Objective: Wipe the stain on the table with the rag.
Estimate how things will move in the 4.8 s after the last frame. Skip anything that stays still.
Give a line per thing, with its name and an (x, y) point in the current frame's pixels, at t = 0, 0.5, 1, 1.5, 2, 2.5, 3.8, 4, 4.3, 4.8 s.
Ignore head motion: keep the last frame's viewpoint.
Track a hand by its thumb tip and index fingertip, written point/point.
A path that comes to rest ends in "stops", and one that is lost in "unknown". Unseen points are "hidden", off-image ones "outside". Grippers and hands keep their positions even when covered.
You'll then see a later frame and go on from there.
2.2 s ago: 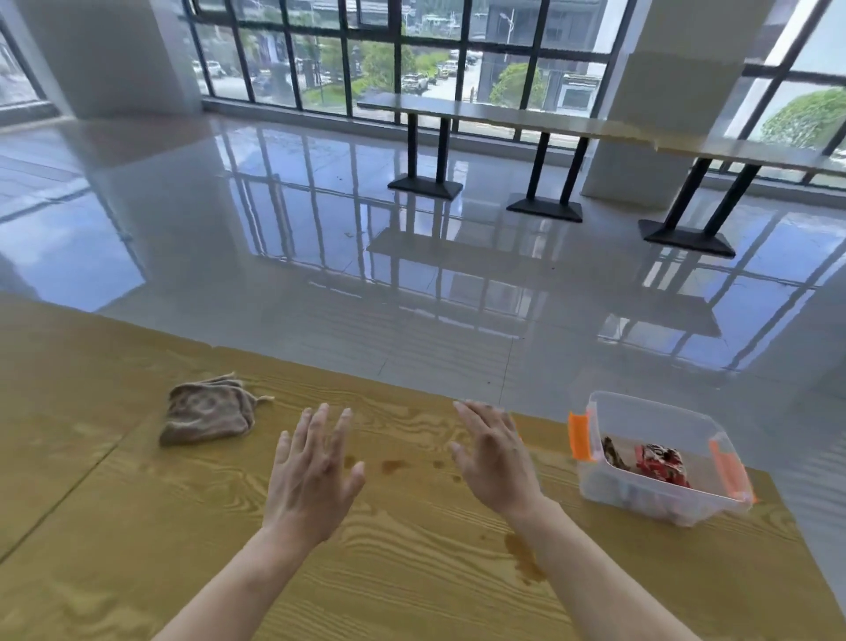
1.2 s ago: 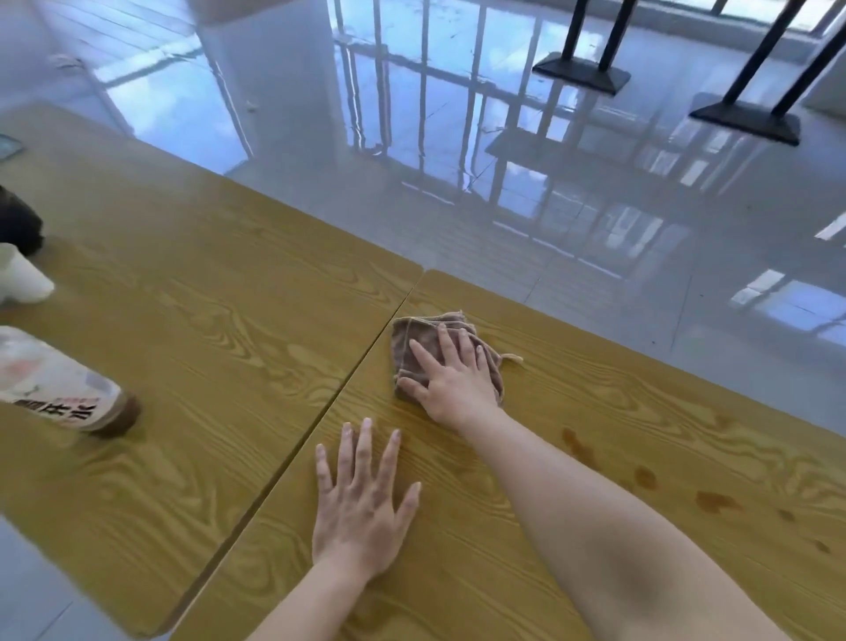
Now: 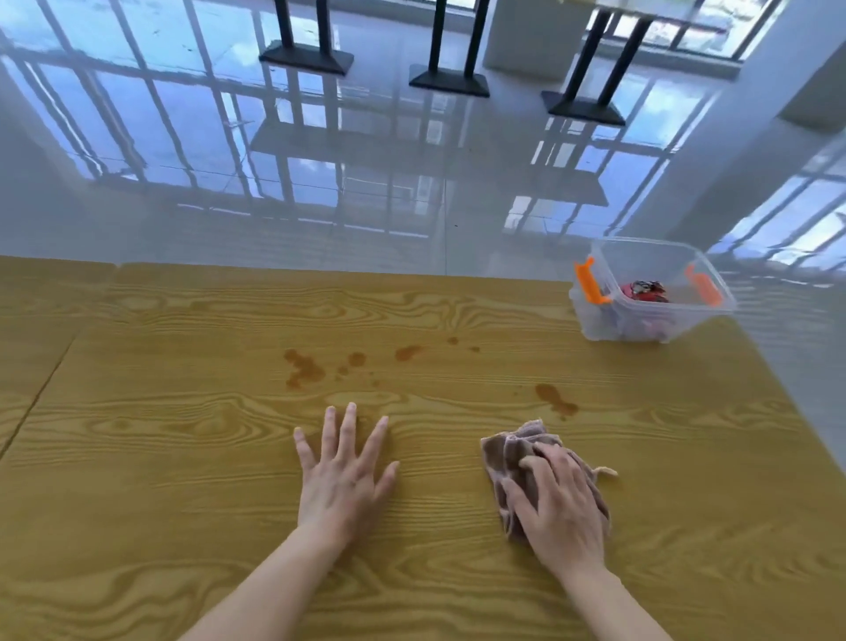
brown rag: (542, 481) (625, 468) (612, 448) (616, 442) (579, 447) (563, 425) (550, 435) (532, 391) (545, 423) (487, 429)
left hand: (395, 461)/(381, 415) (415, 448)/(396, 402) (416, 447)/(397, 402) (416, 448)/(399, 401) (416, 448)/(397, 400) (415, 450)/(397, 401) (416, 451)/(396, 400) (419, 449)/(398, 398) (410, 450)/(398, 400) (307, 470)/(293, 421)
right hand: (509, 482)/(518, 463) (585, 460)/(606, 424) (573, 443)/(585, 406) (571, 428)/(588, 396) (531, 429)/(550, 398) (513, 413)/(532, 383) (512, 441)/(516, 404) (484, 386)/(497, 356) (505, 429)/(513, 393) (448, 447)/(447, 407)

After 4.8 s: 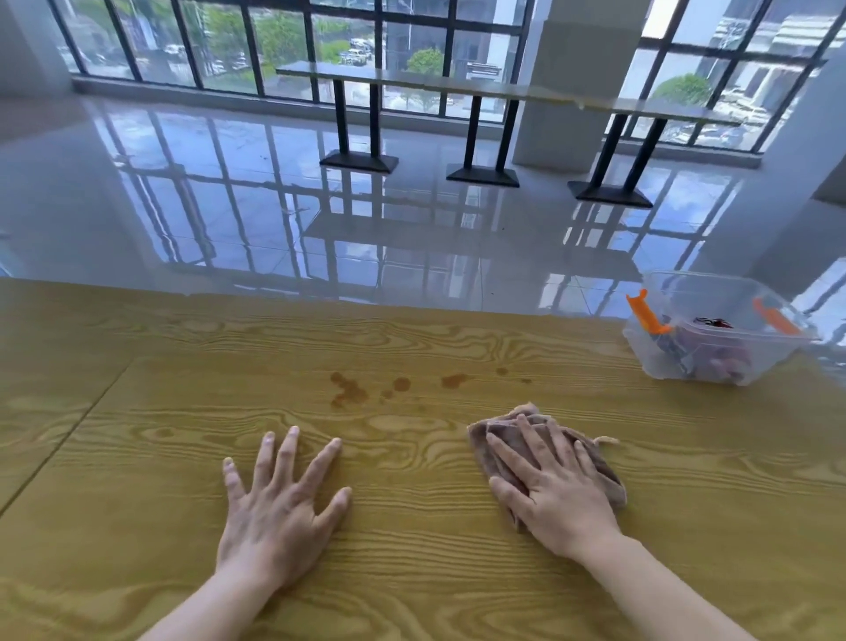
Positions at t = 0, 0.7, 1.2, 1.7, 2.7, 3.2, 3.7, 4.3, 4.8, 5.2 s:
brown rag: (543, 464) (559, 412) (553, 382) (546, 384) (472, 385) (491, 400) (529, 451) (401, 433) (400, 434) (380, 379)
left hand: (344, 488)/(333, 434) (343, 488)/(330, 432) (344, 487)/(331, 432) (354, 472)/(336, 424) (356, 471)/(335, 419) (355, 473)/(335, 420) (305, 468)/(302, 419) (304, 469)/(297, 419) (297, 466)/(294, 422) (290, 463)/(291, 422)
right hand: (500, 475)/(497, 431) (500, 394)/(511, 370) (511, 370)/(516, 347) (494, 369)/(503, 346) (421, 378)/(424, 353) (439, 391)/(446, 365) (471, 439)/(478, 406) (345, 462)/(344, 420) (352, 464)/(347, 424) (331, 383)/(334, 356)

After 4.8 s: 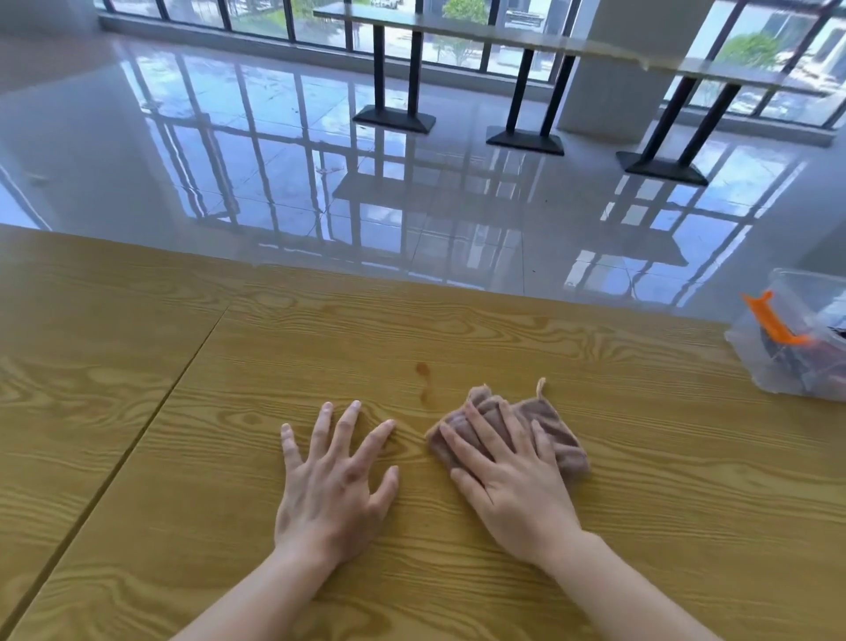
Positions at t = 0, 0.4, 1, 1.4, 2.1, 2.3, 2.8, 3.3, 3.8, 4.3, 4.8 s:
brown rag: (508, 440) (474, 374) (459, 460) (499, 436) (615, 452) (649, 377) (605, 396) (520, 367) (358, 407) (295, 459) (286, 383)
left hand: (397, 466)/(388, 415) (392, 463)/(384, 416) (347, 447)/(350, 413) (390, 465)/(385, 418) (467, 476)/(441, 419) (469, 474)/(443, 419) (414, 425)/(403, 381) (382, 410)/(372, 392) (282, 415)/(285, 379) (286, 478)/(267, 414) (278, 393)/(269, 340)
right hand: (456, 469)/(446, 423) (423, 375)/(422, 344) (410, 503)/(396, 461) (445, 457)/(439, 415) (575, 481)/(552, 448) (601, 360)/(595, 336) (557, 403)/(548, 369) (483, 380)/(473, 350) (359, 424)/(349, 374) (285, 497)/(273, 427) (281, 402)/(276, 353)

